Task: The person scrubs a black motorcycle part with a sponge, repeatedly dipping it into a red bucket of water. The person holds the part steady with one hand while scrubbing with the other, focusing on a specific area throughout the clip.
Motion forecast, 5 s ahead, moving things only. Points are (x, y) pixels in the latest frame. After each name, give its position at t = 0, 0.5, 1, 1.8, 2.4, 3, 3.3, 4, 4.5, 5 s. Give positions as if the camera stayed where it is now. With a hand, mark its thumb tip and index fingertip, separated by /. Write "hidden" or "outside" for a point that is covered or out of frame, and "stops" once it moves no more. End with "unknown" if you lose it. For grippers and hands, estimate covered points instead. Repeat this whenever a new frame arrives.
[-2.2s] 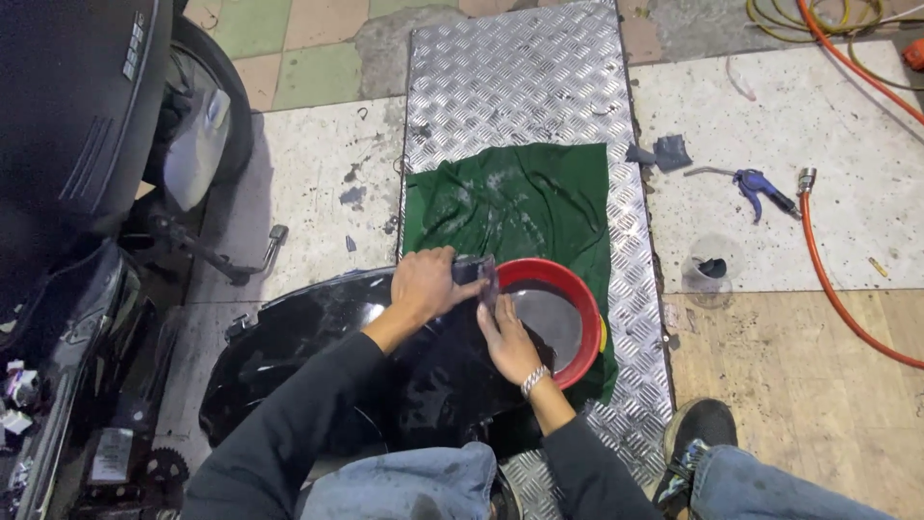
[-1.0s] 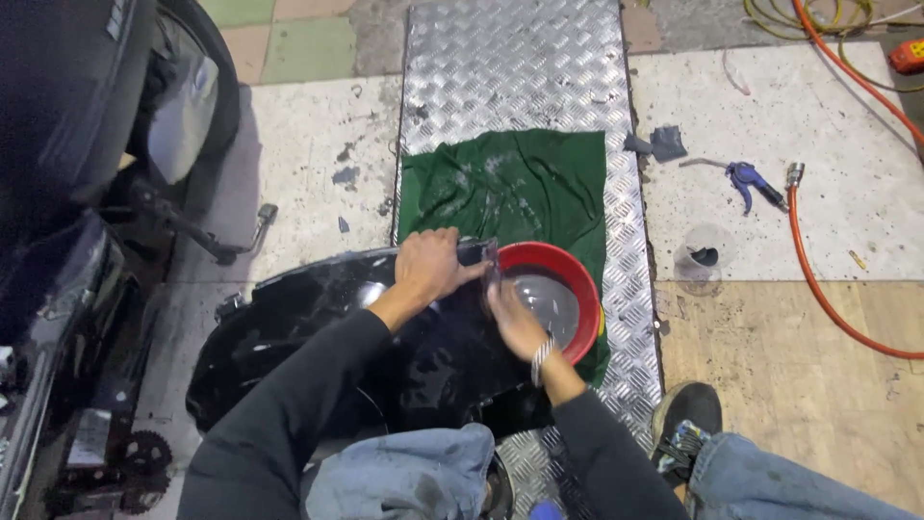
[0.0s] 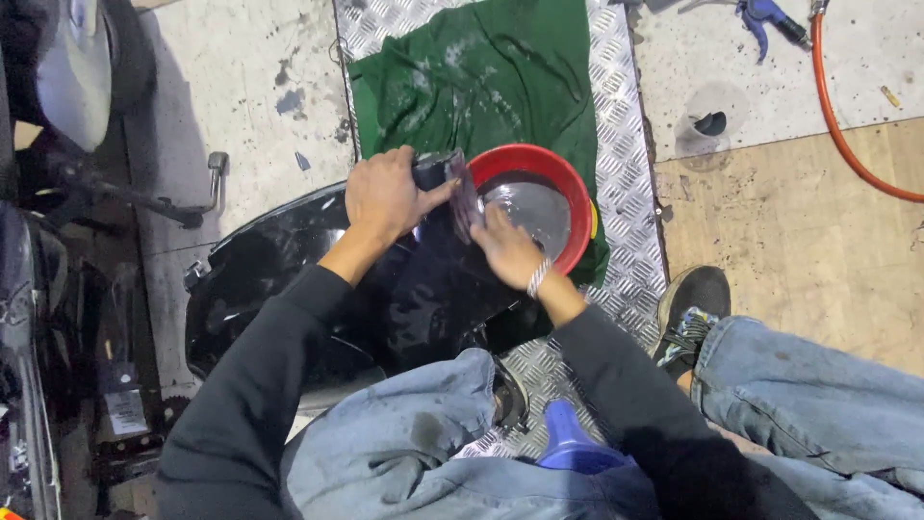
black motorcycle fairing panel: (361, 277) (368, 275) (378, 280) (395, 279) (394, 274) (380, 277) (376, 279) (367, 283) (364, 289) (361, 295)
right hand: (471, 222)/(485, 206) (464, 210)/(477, 199) (470, 208)/(478, 189) (525, 225)/(527, 222) (510, 225)/(506, 223) (483, 235)/(499, 232) (480, 223)/(501, 225) (481, 228)/(499, 227) (467, 216)/(496, 230) (463, 228)/(488, 231)

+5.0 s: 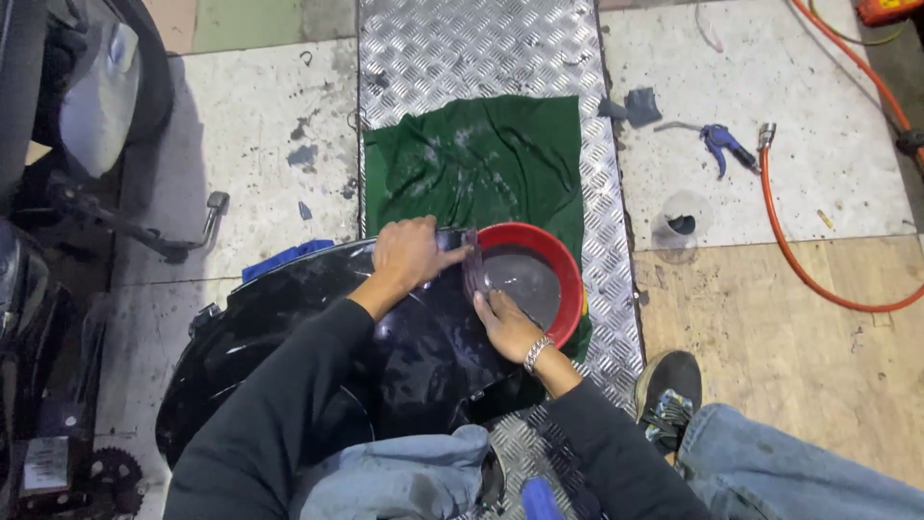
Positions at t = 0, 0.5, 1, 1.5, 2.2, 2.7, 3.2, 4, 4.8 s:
black motorcycle fairing panel: (358, 347) (358, 349) (362, 347) (361, 340) (359, 341) (356, 349) (357, 346) (362, 342) (392, 333)
right hand: (468, 290)/(486, 294) (466, 294)/(486, 298) (459, 275)/(483, 293) (473, 279)/(493, 291) (463, 276)/(488, 297) (461, 283)/(482, 304) (468, 271)/(486, 293) (472, 273)/(489, 296) (517, 334)/(515, 313)

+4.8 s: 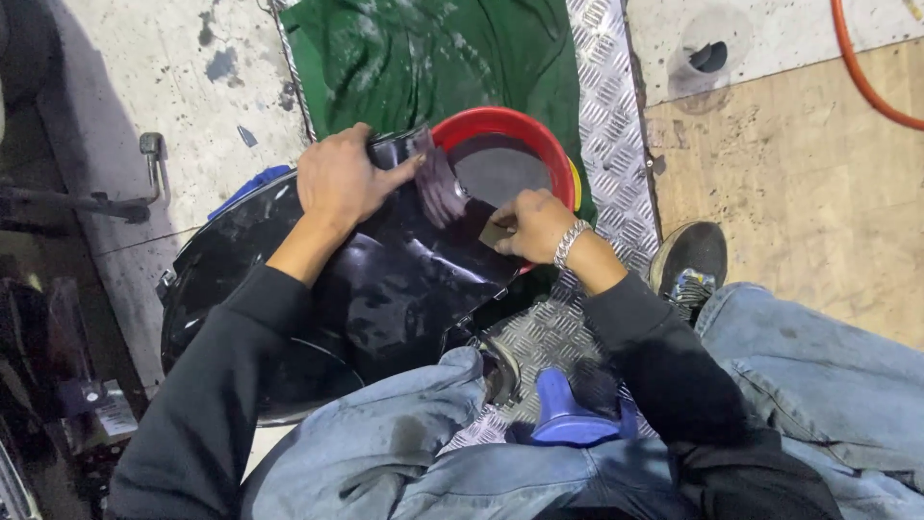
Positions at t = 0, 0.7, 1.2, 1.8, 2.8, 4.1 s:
black motorcycle fairing panel: (349, 277) (359, 265) (358, 263) (358, 266) (328, 273) (305, 284)
small olive-gray scrubbing sponge: (494, 231) (497, 212) (488, 202) (475, 187) (483, 188) (470, 188)
right hand: (497, 247)/(493, 222) (506, 226)/(502, 215) (498, 182)/(502, 174) (475, 197)/(471, 183) (462, 188)/(470, 168) (450, 194)/(460, 186)

